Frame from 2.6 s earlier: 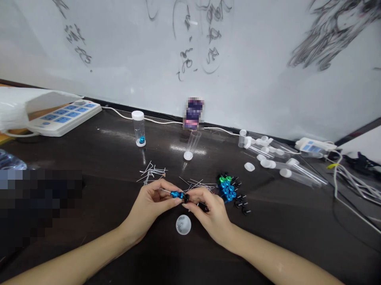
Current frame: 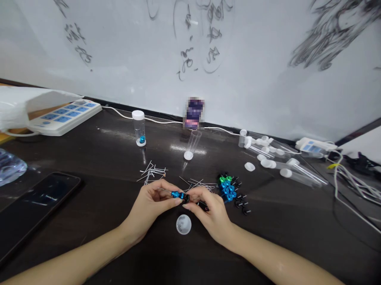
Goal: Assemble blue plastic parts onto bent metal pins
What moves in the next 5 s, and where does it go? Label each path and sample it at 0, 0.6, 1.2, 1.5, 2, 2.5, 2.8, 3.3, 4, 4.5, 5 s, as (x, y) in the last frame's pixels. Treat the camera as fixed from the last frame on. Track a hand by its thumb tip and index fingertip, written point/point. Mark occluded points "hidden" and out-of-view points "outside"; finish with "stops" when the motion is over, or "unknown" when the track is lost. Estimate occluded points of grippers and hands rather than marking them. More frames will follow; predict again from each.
right hand: (185, 205)/(186, 197) (196, 198)/(185, 196) (198, 201)/(186, 195) (198, 202)/(185, 195) (198, 204)/(186, 191) (199, 203)/(186, 194) stops

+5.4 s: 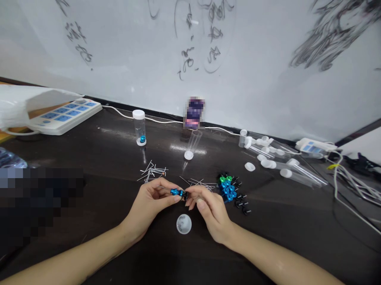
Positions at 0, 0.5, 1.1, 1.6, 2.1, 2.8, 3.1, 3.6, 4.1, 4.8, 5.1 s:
left hand: (181, 197)/(179, 190) (181, 197)/(179, 190) (181, 196)/(179, 190) (181, 196)/(178, 190) (181, 197)/(177, 190) (181, 196)/(178, 189) (181, 197)/(177, 190) (182, 198)/(179, 191) (184, 200)/(181, 193) (185, 202)/(182, 195) (185, 205)/(182, 195)
right hand: (198, 201)/(186, 194) (199, 200)/(186, 192) (199, 199)/(187, 192) (199, 198)/(186, 191) (198, 197)/(185, 192) (198, 199)/(186, 193) (199, 199)/(186, 193) (186, 203)/(185, 196) (186, 203)/(188, 201) (188, 204)/(189, 206) (187, 205)/(190, 209)

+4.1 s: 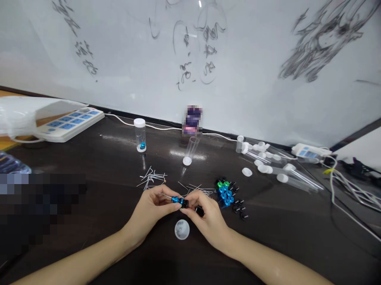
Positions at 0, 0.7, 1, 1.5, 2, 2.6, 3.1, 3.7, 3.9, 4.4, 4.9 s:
right hand: (184, 208)/(186, 205) (185, 209)/(187, 211) (184, 209)/(188, 213) (184, 207)/(187, 208) (185, 208)/(187, 209) (185, 208)/(187, 209) (184, 210)/(186, 209) (183, 210)/(187, 211) stops

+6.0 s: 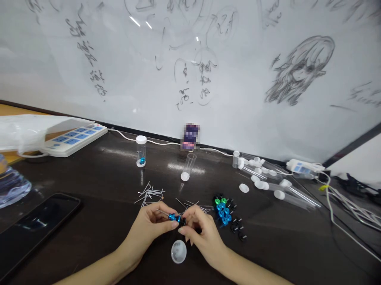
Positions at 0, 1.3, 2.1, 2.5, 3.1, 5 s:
right hand: (180, 226)/(183, 223) (181, 223)/(183, 225) (180, 225)/(183, 228) (185, 221)/(183, 235) (180, 227)/(183, 228) (215, 213)/(191, 216)

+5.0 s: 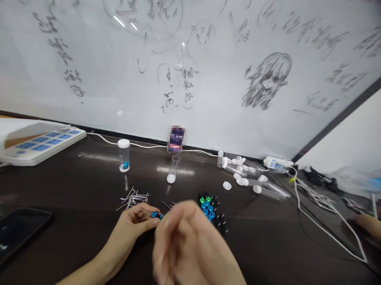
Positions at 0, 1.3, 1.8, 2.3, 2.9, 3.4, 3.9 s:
right hand: (189, 208)/(168, 214) (164, 213)/(163, 227) (163, 214)/(164, 219) (164, 212)/(165, 226) (161, 213)/(164, 222) (160, 219)/(163, 218) (162, 220)/(163, 223)

